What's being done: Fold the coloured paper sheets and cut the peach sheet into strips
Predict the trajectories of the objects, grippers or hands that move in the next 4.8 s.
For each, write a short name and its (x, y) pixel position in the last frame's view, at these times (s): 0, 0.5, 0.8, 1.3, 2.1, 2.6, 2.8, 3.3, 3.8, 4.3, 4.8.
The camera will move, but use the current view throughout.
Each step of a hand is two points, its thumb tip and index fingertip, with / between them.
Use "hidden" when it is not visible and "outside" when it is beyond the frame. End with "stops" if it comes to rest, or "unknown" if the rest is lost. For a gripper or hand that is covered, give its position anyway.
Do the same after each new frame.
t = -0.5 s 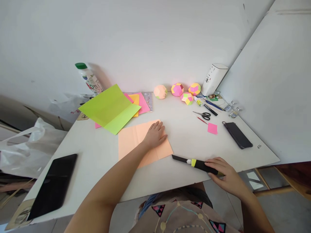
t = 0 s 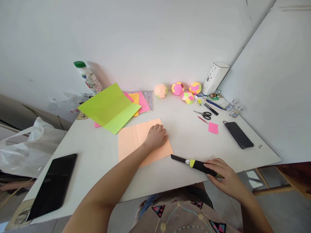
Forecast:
black and yellow utility knife: (198, 166) (191, 172) (191, 172) (190, 171) (186, 160) (186, 160) (188, 162) (186, 159) (181, 148) (177, 139) (175, 131)
peach paper sheet: (144, 143) (151, 142) stops
left hand: (167, 135)/(165, 134) (172, 141)/(166, 130) (172, 142)/(166, 130) (174, 144)/(167, 130) (175, 146)/(168, 131) (178, 150)/(169, 133) (175, 147)/(170, 133) (172, 149)/(167, 128) unknown
right hand: (209, 173)/(202, 166) (203, 183)/(196, 175) (203, 184)/(195, 176) (201, 181)/(193, 173) (193, 170)/(188, 162) (192, 170)/(187, 162) (194, 173)/(189, 164) (192, 171)/(186, 163) (187, 158)/(183, 154) (182, 146)/(180, 146) (180, 139)/(179, 139)

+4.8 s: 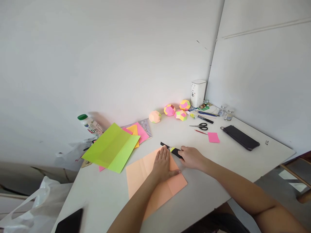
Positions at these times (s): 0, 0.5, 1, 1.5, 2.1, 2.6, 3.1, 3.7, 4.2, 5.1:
black and yellow utility knife: (175, 151) (180, 150) (179, 158) (180, 159) (177, 158) (182, 147) (196, 127) (190, 138) (180, 152) (201, 176)
peach paper sheet: (154, 181) (154, 181) (154, 181) (154, 181) (154, 181) (154, 181) (153, 181) (170, 175) (167, 176) (159, 175)
peach paper strip: hidden hidden (173, 177) (173, 174) (172, 178) (178, 159) (194, 137) stops
left hand: (179, 170)/(169, 150) (172, 157)/(168, 147) (157, 149)/(153, 143) (154, 153)/(150, 144) (155, 154)/(151, 144) (155, 152)/(151, 144) (155, 173)/(154, 162) (172, 168)/(168, 156) unknown
right hand: (183, 158)/(182, 159) (189, 155)/(181, 149) (186, 161)/(179, 158) (182, 158)/(180, 161) (177, 172)/(178, 164) (184, 158)/(182, 152) (196, 137)/(196, 131) (184, 145)/(186, 144) (178, 156)/(177, 156) (208, 184)/(200, 170)

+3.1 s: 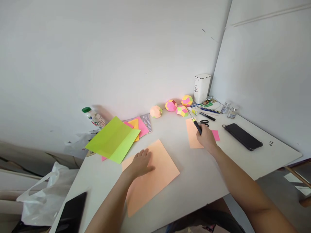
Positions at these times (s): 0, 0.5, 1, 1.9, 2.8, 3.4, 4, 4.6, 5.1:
black and yellow utility knife: (196, 124) (188, 135) (177, 148) (196, 173) (205, 186) (204, 186) (202, 184) (196, 177) (197, 177)
peach paper sheet: (149, 174) (165, 169) (161, 170) (155, 169) stops
left hand: (153, 166)/(152, 156) (169, 162)/(167, 151) unknown
right hand: (196, 134)/(196, 128) (182, 141)/(185, 141) (175, 152)/(175, 152) (202, 181)/(197, 167) (214, 197)/(205, 180) (214, 198)/(203, 182) (213, 195)/(203, 180) (206, 186)/(197, 173) (206, 186)/(197, 172)

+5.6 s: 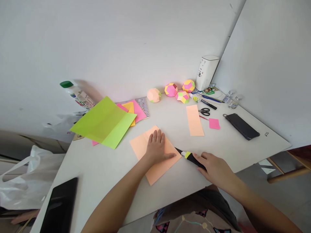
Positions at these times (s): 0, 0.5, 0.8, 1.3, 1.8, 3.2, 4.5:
black and yellow utility knife: (192, 158) (188, 152) (196, 163) (190, 155) (190, 155) (180, 143) (177, 150)
peach paper sheet: (155, 153) (155, 153) (163, 163) stops
left hand: (176, 154)/(163, 134) (177, 155)/(164, 134) (185, 166)/(171, 140) unknown
right hand: (200, 166)/(193, 155) (194, 159)/(187, 148) (204, 172)/(196, 159) (198, 163)/(191, 152) (197, 164)/(191, 152) (186, 149)/(182, 140) (182, 163)/(177, 151)

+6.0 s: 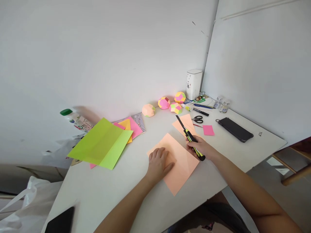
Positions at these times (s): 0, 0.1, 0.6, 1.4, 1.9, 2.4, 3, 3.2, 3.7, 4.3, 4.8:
black and yellow utility knife: (190, 138) (189, 141) (192, 139) (182, 153) (186, 146) (207, 189) (204, 186) (203, 183) (204, 184) (203, 183) (200, 181)
peach paper sheet: (173, 162) (173, 163) (172, 163) (168, 170) (165, 165) (158, 164) stops
left hand: (172, 162)/(170, 153) (171, 162)/(170, 155) (167, 160)/(169, 156) (149, 151)/(149, 142) (165, 156)/(164, 146) (161, 154)/(162, 149) (162, 155)/(163, 153) (170, 159)/(164, 149) (175, 161)/(165, 150) (178, 174)/(164, 147) (177, 174)/(166, 147)
right hand: (187, 144)/(187, 141) (186, 145)/(185, 143) (188, 142)/(188, 142) (178, 155)/(177, 156) (184, 148)/(183, 151) (214, 198)/(204, 182) (211, 194)/(203, 180) (210, 192)/(201, 178) (212, 193)/(202, 178) (213, 191)/(201, 177) (209, 189)/(199, 176)

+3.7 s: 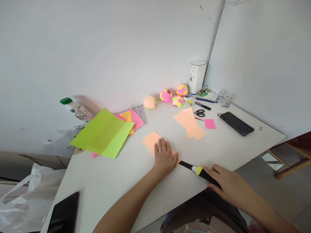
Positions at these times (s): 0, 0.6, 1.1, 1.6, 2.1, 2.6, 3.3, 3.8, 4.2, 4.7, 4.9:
black and yellow utility knife: (204, 174) (204, 173) (201, 171) (192, 161) (198, 168) (195, 166) (191, 163) (192, 163) (185, 153) (177, 142) (177, 140)
peach paper sheet: (161, 152) (161, 152) (161, 152) (161, 152) (161, 152) (161, 152) (168, 162) stops
left hand: (176, 153)/(167, 142) (179, 165)/(166, 139) (178, 164)/(168, 140) (180, 164)/(168, 139) (178, 158)/(169, 142) (177, 162)/(168, 139) (180, 163)/(170, 143) (176, 160)/(164, 139) (176, 160)/(164, 139) (177, 161)/(164, 139) (177, 157)/(163, 138)
right hand: (212, 182)/(202, 168) (213, 180)/(202, 167) (209, 178)/(200, 166) (198, 167)/(191, 155) (205, 176)/(197, 162) (203, 173)/(196, 161) (196, 170)/(190, 158) (198, 168)/(191, 156) (190, 159)/(186, 149) (181, 146)/(179, 141) (181, 145)/(177, 136)

